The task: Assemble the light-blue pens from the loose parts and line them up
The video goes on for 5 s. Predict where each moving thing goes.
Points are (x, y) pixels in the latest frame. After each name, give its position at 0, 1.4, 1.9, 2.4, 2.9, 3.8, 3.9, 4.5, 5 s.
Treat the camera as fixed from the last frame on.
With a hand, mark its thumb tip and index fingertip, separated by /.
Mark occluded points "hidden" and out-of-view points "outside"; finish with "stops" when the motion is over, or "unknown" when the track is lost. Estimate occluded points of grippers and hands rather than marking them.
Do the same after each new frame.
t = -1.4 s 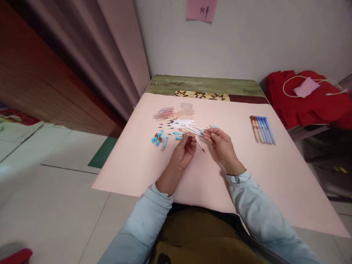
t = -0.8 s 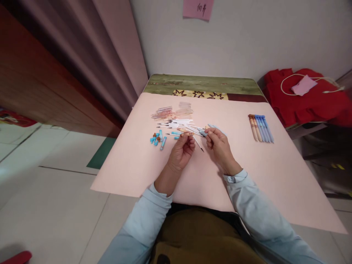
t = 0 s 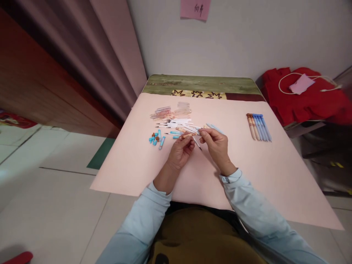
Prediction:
short peach pen section with brown end: (188, 136) (173, 139) (168, 139) (169, 139) (174, 139) stops
left hand: (191, 136)/(190, 134) (171, 138)/(172, 139) (164, 136)/(167, 138) (168, 137)/(170, 140) (174, 139)/(176, 140) (173, 139)/(175, 141) stops
right hand: (202, 132)/(199, 131) (196, 144)/(195, 144) (199, 144)/(197, 143) (193, 142)/(193, 142) (190, 142)/(191, 139) (198, 146)/(196, 144) (197, 145)/(196, 143) (200, 145)/(198, 144) (197, 146)/(197, 147)

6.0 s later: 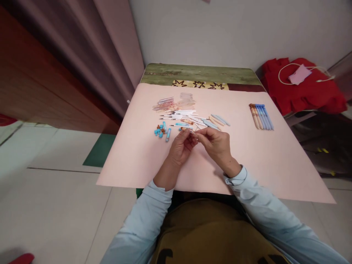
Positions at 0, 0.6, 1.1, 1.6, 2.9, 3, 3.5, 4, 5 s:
short peach pen section with brown end: (186, 131) (187, 133) (186, 131) (185, 130) (180, 128) (180, 128) (181, 128) (181, 129) (172, 125)
long peach pen barrel: (215, 121) (215, 121) (215, 121) (215, 121) (217, 119) (221, 115) (219, 123) (216, 128) (206, 129)
white pen refill: (206, 132) (206, 132) (206, 132) (206, 132) (206, 132) (206, 132) (206, 132) (208, 124) (198, 126)
left hand: (189, 129)/(188, 131) (190, 131)/(190, 134) (185, 129)/(187, 130) (185, 129)/(185, 129) (183, 130)/(184, 129) (182, 130)/(183, 128) (182, 129)/(183, 127) (185, 130)/(186, 129) (170, 128)/(171, 125)
right hand: (195, 134)/(194, 135) (192, 135)/(195, 135) (224, 126)/(223, 128) (232, 118)/(230, 119) (225, 121)/(223, 120) (226, 120)/(225, 115) (214, 131)/(216, 132) (213, 133)/(214, 137) (212, 132)/(213, 135)

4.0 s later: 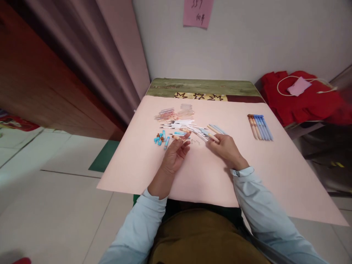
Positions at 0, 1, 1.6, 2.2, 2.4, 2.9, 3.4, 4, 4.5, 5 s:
short peach pen section with brown end: (178, 138) (170, 134) (169, 135) (172, 136) (176, 136) (176, 136) (178, 137) (185, 132) (186, 128) (182, 128)
long peach pen barrel: (214, 138) (203, 139) (202, 141) (200, 142) (198, 143) (203, 138) (202, 141) (201, 138) (199, 135) (198, 136)
white pen refill: (201, 134) (191, 136) (191, 137) (188, 138) (187, 139) (189, 136) hidden hidden hidden hidden
left hand: (182, 139)/(183, 138) (169, 136)/(169, 134) (169, 135)/(170, 134) (172, 137)/(174, 135) (178, 136)/(179, 136) (180, 136)/(181, 136) (184, 136)/(184, 136) (193, 132)/(192, 134) (195, 130)/(196, 128) (190, 129)/(190, 131)
right hand: (210, 142)/(212, 146) (209, 141)/(209, 145) (209, 142)/(210, 146) (204, 144)/(205, 145) (201, 145)/(201, 145) (204, 141)/(205, 140) (203, 143)/(203, 143) (204, 141)/(204, 141) (204, 136)/(202, 140) (199, 140)/(202, 139)

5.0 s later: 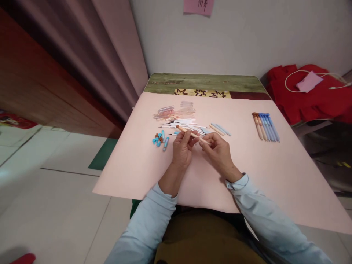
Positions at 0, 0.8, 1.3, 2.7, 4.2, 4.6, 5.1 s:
short peach pen section with brown end: (182, 129) (187, 129) (188, 130) (205, 137) (199, 143) stops
long peach pen barrel: (199, 138) (200, 142) (202, 144) (213, 149) (210, 155) stops
small brown pen cap: (161, 139) (161, 139) (161, 139) (154, 137) (189, 130) (189, 131) (194, 134)
left hand: (190, 130)/(190, 132) (194, 133)/(196, 135) (196, 134)/(198, 136) (154, 138)/(159, 135) (188, 126)/(190, 130) (187, 128)/(191, 132) (194, 129)/(195, 133)
right hand: (200, 142)/(203, 140) (206, 139)/(206, 152) (203, 141)/(202, 151) (219, 153)/(211, 157) (215, 158)/(208, 156) stops

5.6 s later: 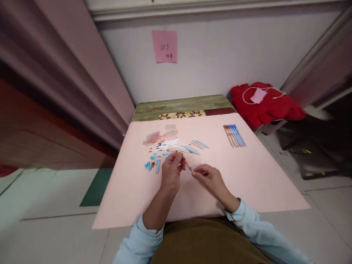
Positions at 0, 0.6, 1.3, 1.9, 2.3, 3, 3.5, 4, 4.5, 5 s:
short peach pen section with brown end: (186, 164) (220, 131) (224, 130) stops
long peach pen barrel: (192, 171) (224, 138) (227, 136) (229, 140) (230, 142) stops
small brown pen cap: (183, 158) (218, 126) (223, 126) stops
short peach pen section with brown end: (173, 151) (173, 151) (173, 151) (173, 151) (173, 151) (173, 151) (173, 151) (175, 151) (179, 169) (179, 170)
left hand: (182, 154)/(182, 158) (187, 175)/(186, 173) (187, 174)/(187, 172) (187, 175)/(188, 175) (185, 176)/(186, 175) (168, 161)/(170, 160) (172, 152)/(174, 152) (174, 152)/(176, 153) (182, 172)/(181, 171) (185, 177)/(182, 171)
right hand: (193, 173)/(194, 174) (226, 143)/(227, 144) (229, 135)/(230, 137) (218, 133)/(219, 136) (204, 144)/(203, 145) (202, 146)/(201, 147) (199, 145)/(199, 146) (198, 146)/(197, 147) (190, 159)/(189, 160) (186, 168)/(184, 163)

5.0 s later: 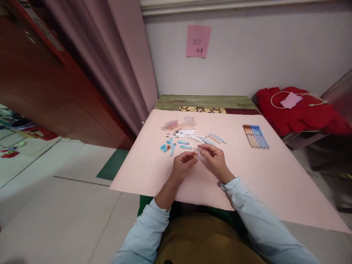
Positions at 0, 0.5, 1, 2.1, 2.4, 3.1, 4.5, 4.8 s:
white pen refill: hidden hidden hidden hidden (186, 135) (185, 135) (194, 152) (196, 154)
left hand: (198, 160)/(195, 155) (197, 159)/(195, 157) (195, 158)/(194, 154) (197, 161)/(194, 153) (188, 153)/(186, 152) stops
right hand: (201, 152)/(198, 147) (195, 160)/(195, 156) (207, 149)/(206, 148) (203, 134)/(202, 135) (198, 142)/(196, 143) (193, 137)/(193, 138) (197, 152)/(197, 151) (192, 155)/(194, 152)

